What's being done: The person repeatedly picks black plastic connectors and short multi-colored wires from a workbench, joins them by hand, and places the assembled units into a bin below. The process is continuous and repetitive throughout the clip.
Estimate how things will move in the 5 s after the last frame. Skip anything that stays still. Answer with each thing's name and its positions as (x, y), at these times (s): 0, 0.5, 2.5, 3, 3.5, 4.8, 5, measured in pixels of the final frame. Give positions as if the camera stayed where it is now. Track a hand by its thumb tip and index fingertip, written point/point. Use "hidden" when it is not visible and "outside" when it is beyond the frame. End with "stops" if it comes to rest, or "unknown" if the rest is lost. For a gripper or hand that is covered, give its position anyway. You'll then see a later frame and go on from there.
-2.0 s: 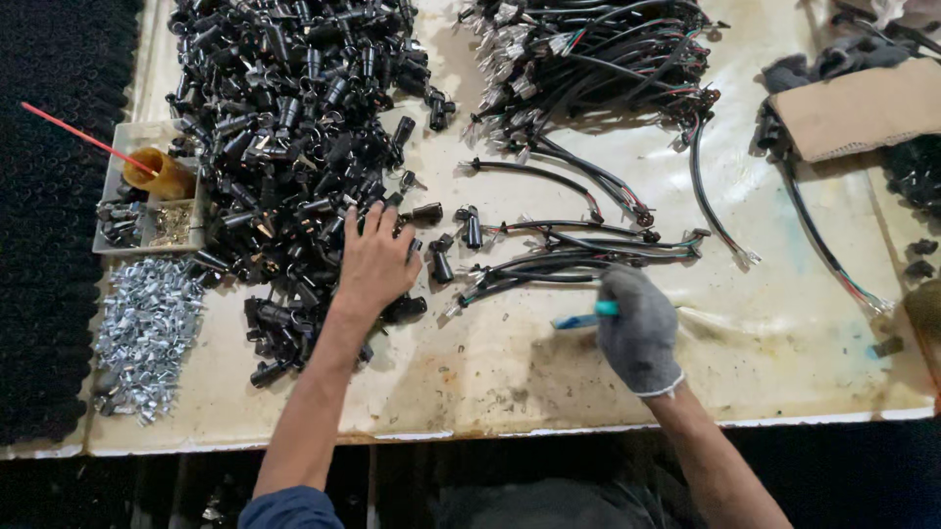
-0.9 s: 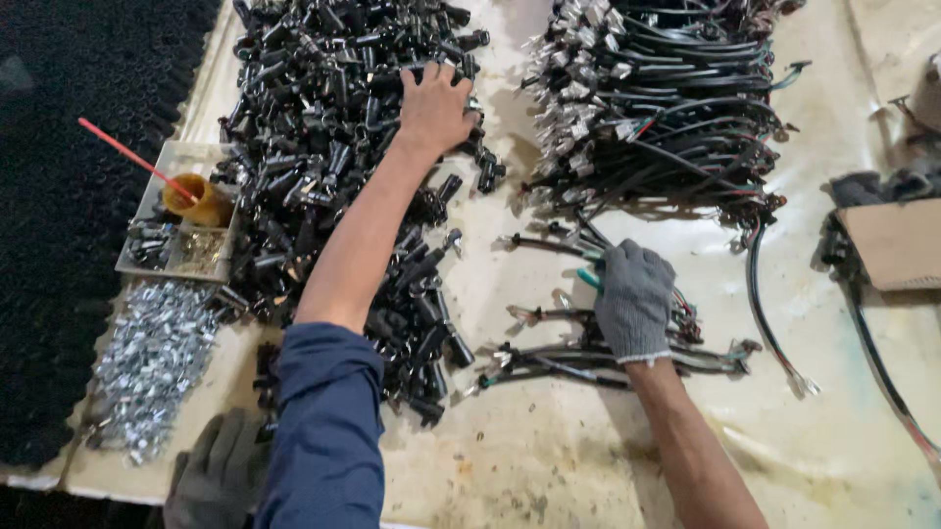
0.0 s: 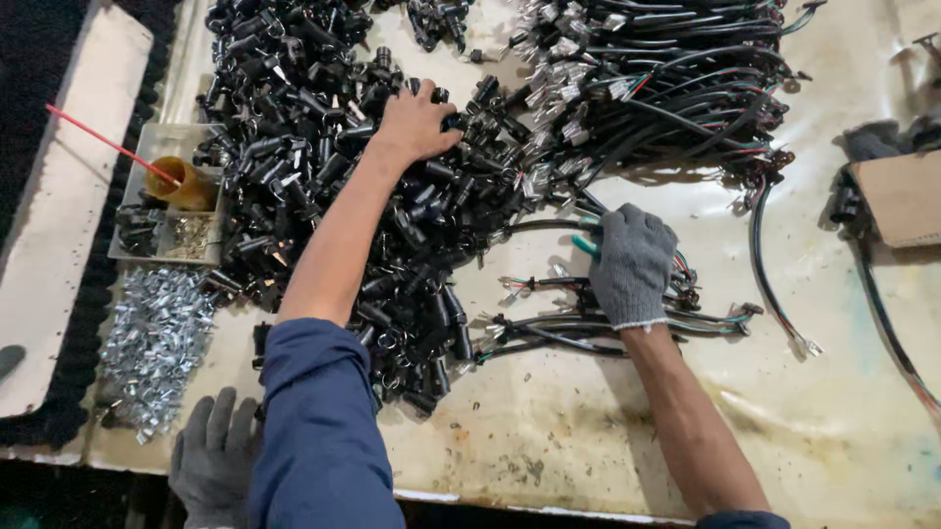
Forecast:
teal-handled pliers: (585, 241) (585, 243) outside hidden hidden outside outside
handful of black connectors: (434, 154) (416, 229) (424, 266) hidden hidden hidden hidden
bundle of black cables: (654, 81) (654, 81) (653, 97) (645, 203) (627, 440) stops
long black cable with colored wires: (760, 272) (760, 272) (760, 272) (760, 272) (760, 272) outside outside
left hand: (465, 136)/(460, 105) (425, 228)/(424, 193) (475, 395)/(468, 371) (461, 392)/(449, 391) (458, 410)/(449, 408) outside outside
right hand: (601, 239)/(605, 228) (602, 241)/(608, 230) (614, 0)/outside unknown

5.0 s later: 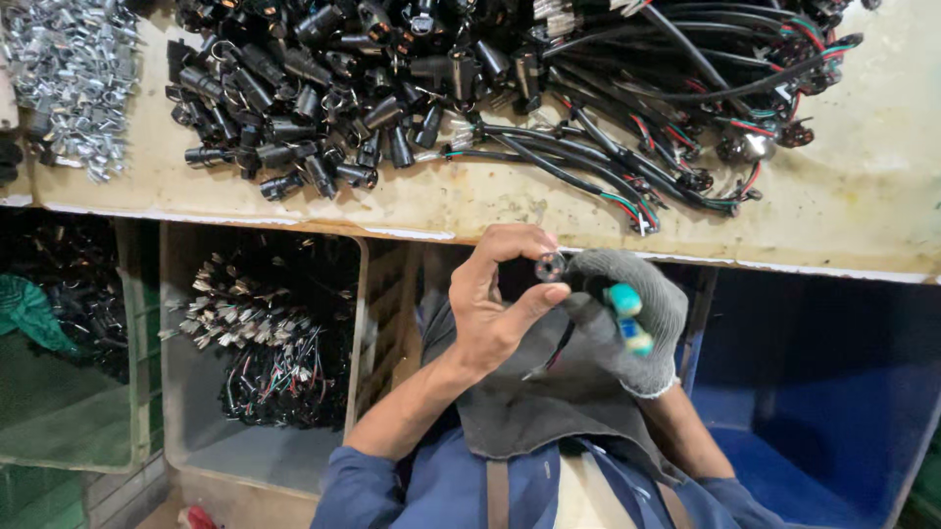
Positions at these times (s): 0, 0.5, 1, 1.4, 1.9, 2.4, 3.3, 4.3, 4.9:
teal-handled pliers: (628, 316) (604, 310) (668, 287) (651, 293) (626, 287) (633, 316) (634, 283) (647, 299) (633, 311)
long black cable with colored wires: (565, 335) (577, 373) (614, 352) (630, 372) (655, 390) (683, 395) (706, 394) (703, 420) (704, 426)
black plastic connector: (550, 267) (537, 281) hidden hidden hidden hidden hidden hidden hidden
black plastic connector: hidden hidden hidden (533, 265) (555, 298) (556, 314) (573, 322) (572, 329) (579, 340)
left hand: (567, 288)/(546, 255) (550, 284)/(542, 256) (483, 65)/(446, 45) (547, 281)/(556, 235) (562, 320)/(572, 275) (572, 334)/(580, 296) (585, 343)/(588, 297) (569, 347)/(582, 311) (567, 368)/(587, 343)
right hand: (574, 290)/(584, 270) (556, 284)/(567, 267) (621, 262)/(620, 264) (600, 293)/(603, 282) (583, 309)/(591, 299) (597, 331)/(599, 310) (594, 323)/(602, 310) (600, 332)/(606, 332) (598, 353)/(609, 349)

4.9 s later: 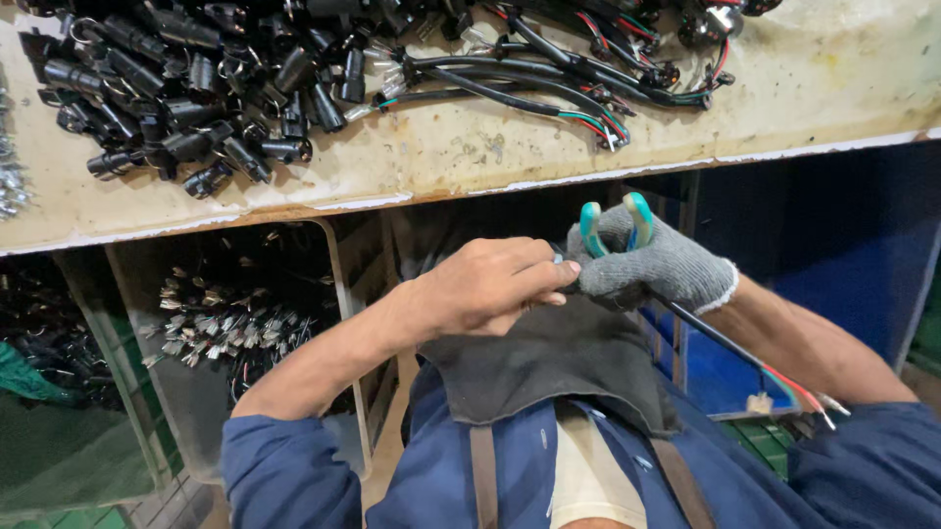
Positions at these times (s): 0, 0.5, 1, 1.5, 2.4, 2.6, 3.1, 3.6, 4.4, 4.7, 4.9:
teal-handled pliers: (615, 226) (624, 252) (596, 139) (569, 168) (763, 204) (714, 187) (592, 137) (594, 146) (566, 290) (632, 225) (724, 202)
long black cable with colored wires: (706, 329) (647, 327) (557, 246) stops
black plastic connector: (326, 107) (326, 107) (326, 107) (342, 126) (519, 253) (520, 260) (491, 266) (466, 271) hidden hidden hidden
black plastic connector: (353, 76) (353, 76) (353, 76) (353, 76) (353, 76) (353, 76) (353, 76) (351, 62) (521, 238) (513, 234) (517, 252)
short black cable with colored wires: (515, 100) (515, 100) (515, 100) (502, 104) (453, 157) (450, 164) hidden hidden hidden hidden hidden
short black cable with colored wires: hidden hidden hidden hidden (498, 87) (498, 87) (498, 87) (495, 93) (506, 118) (480, 114) (478, 143)
left hand: (555, 301)/(571, 270) (558, 306)/(566, 283) (451, 203)/(456, 182) (333, 147)/(349, 100) (536, 257)/(535, 225) (544, 274)/(540, 228) (476, 257)/(471, 246) (363, 79)/(329, 62) (536, 242)/(550, 218) (537, 245)/(534, 214) (535, 257)/(532, 226)
right hand: (585, 279)/(596, 273) (579, 293)/(583, 287) (607, 136)/(618, 112) (586, 160)/(598, 133) (637, 205)/(622, 232) (643, 197)/(635, 210) (611, 144)/(613, 122) (593, 158)/(600, 110) (553, 247)/(550, 241) (565, 224)/(570, 224) (635, 200)/(628, 235)

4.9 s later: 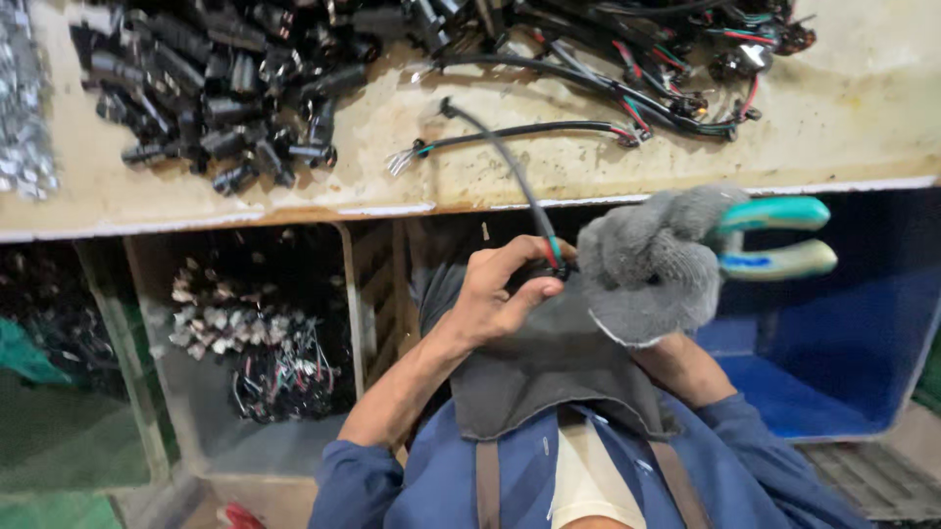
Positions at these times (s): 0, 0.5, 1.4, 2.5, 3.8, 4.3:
teal-handled pliers: (753, 240) (638, 167) (678, 200) (609, 148) (744, 235) (597, 173)
black plastic connector: (431, 26) (431, 26) (501, 200) hidden hidden hidden
black plastic connector: hidden hidden (428, 22) (428, 22) (539, 267) hidden
short black cable with colored wires: (512, 165) (584, 307) (584, 307) (584, 307) hidden hidden
short black cable with colored wires: (537, 65) (537, 65) (537, 65) (526, 73) (491, 181) hidden
short black cable with colored wires: hidden hidden hidden hidden (618, 70) (557, 50)
left hand: (557, 278)/(556, 248) (536, 286)/(531, 250) (497, 204)/(508, 170) (495, 244)/(508, 215) (562, 285)/(561, 242) (517, 169)/(505, 135)
right hand: (664, 232)/(654, 264) (653, 148)/(657, 123) (612, 211)/(621, 203) (625, 147)/(634, 139) (631, 228)/(628, 235) (600, 146)/(601, 124)

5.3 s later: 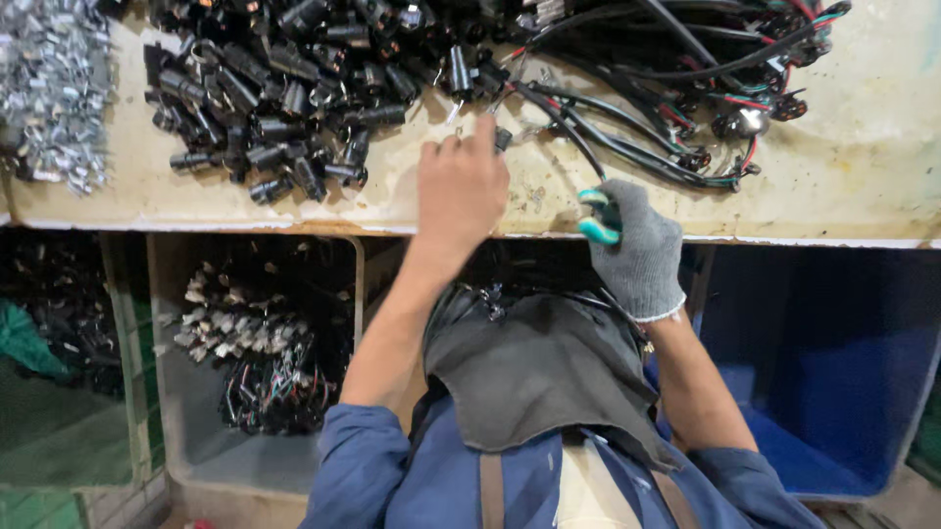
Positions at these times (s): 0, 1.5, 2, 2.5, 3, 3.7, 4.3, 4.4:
teal-handled pliers: (597, 216) (700, 198) (614, 242) (701, 210) (639, 275) (659, 280) (610, 318) (662, 275)
black plastic connector: (459, 71) (459, 71) (455, 73) (557, 249) (563, 277) (570, 288) (560, 294) (570, 290)
short black cable with colored wires: (566, 126) (580, 205) hidden hidden hidden hidden hidden hidden
short black cable with colored wires: (617, 118) (617, 118) (598, 154) (607, 160) (559, 176) (555, 185) (551, 190) (559, 186)
left hand: (490, 157)/(489, 114) (525, 323)/(546, 273) (463, 111)/(470, 54) (573, 271)/(568, 228) (578, 297)/(576, 255) (588, 308)/(587, 270) (579, 311)/(581, 272) (588, 313)/(579, 275)
right hand: (591, 216)/(606, 190) (700, 168)/(679, 162) (619, 226)/(630, 213) (638, 230)/(646, 214) (592, 271)/(600, 256) (606, 271)/(614, 264) (584, 302)/(589, 291) (597, 286)/(600, 281)

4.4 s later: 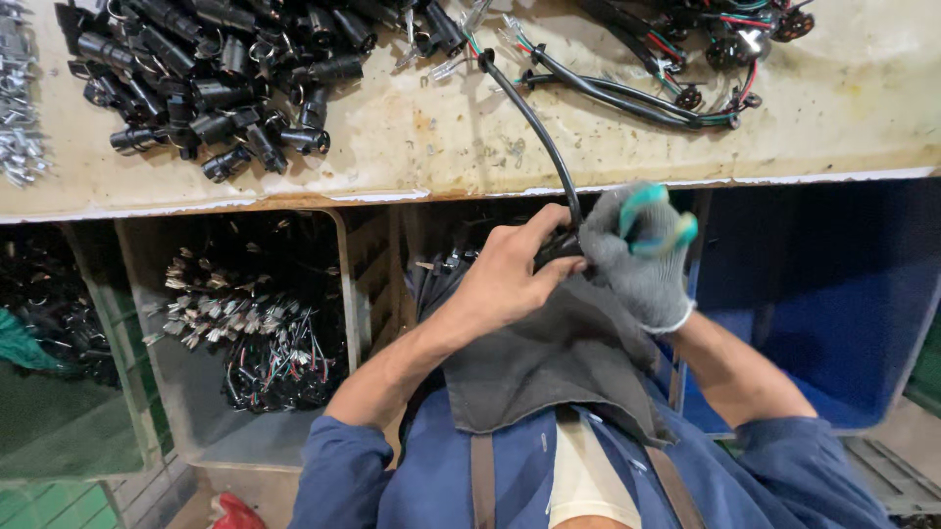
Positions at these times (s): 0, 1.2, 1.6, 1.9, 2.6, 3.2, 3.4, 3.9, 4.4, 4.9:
teal-handled pliers: (657, 223) (740, 158) (726, 178) (630, 276) (845, 227) (769, 199) (751, 171) (859, 234) (830, 315) (893, 214)
black plastic connector: (557, 247) (542, 271) (550, 271) (549, 255) (548, 268) (538, 269) (535, 267) (552, 268) (558, 271) (548, 273)
short black cable with colored wires: (541, 132) (518, 167) (524, 164) (529, 146) (526, 158) (531, 157) (535, 151) stops
left hand: (579, 269)/(568, 229) (559, 291)/(547, 258) (567, 287)/(558, 249) (561, 274)/(556, 227) (557, 288)/(561, 247) (550, 296)/(553, 252) (560, 289)/(552, 247) (557, 295)/(576, 245) (574, 291)/(578, 232) (560, 297)/(579, 254)
right hand: (588, 240)/(591, 234) (667, 190)/(672, 198) (652, 210)/(654, 206) (586, 252)/(592, 237) (771, 211)/(740, 229) (726, 202)/(669, 227) (720, 167)/(657, 189) (766, 240)/(703, 237) (694, 268)/(660, 261) (730, 218)/(700, 217)

